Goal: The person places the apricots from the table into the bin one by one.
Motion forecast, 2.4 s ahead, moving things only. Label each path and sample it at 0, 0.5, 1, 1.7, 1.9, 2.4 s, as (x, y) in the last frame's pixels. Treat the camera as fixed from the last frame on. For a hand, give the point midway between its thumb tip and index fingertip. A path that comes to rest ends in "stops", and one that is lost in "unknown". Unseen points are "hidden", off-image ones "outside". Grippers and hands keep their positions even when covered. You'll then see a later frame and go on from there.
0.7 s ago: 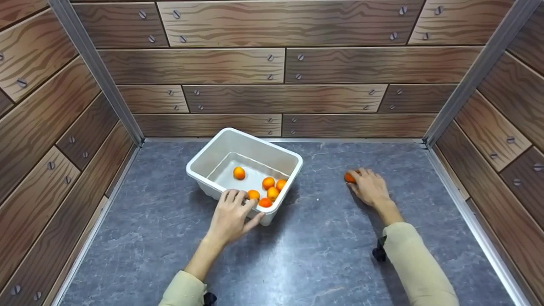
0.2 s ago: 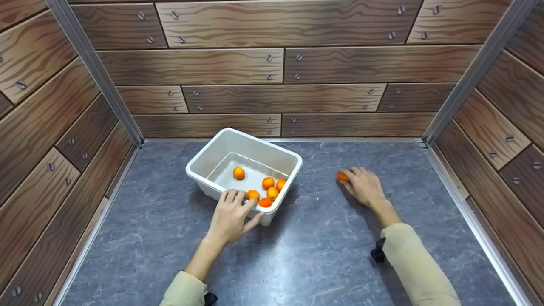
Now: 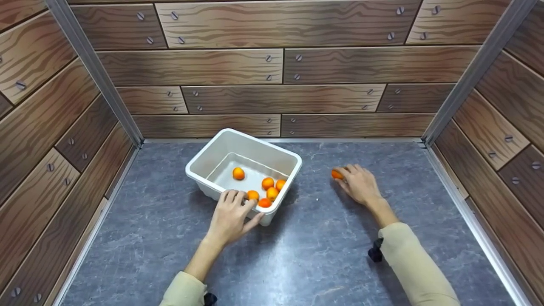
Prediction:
small orange apricot: (337, 174) (326, 169) (312, 162) (285, 168) (280, 172) (277, 184)
right hand: (341, 178) (329, 173) (317, 167) (290, 172) (285, 176) (283, 179)

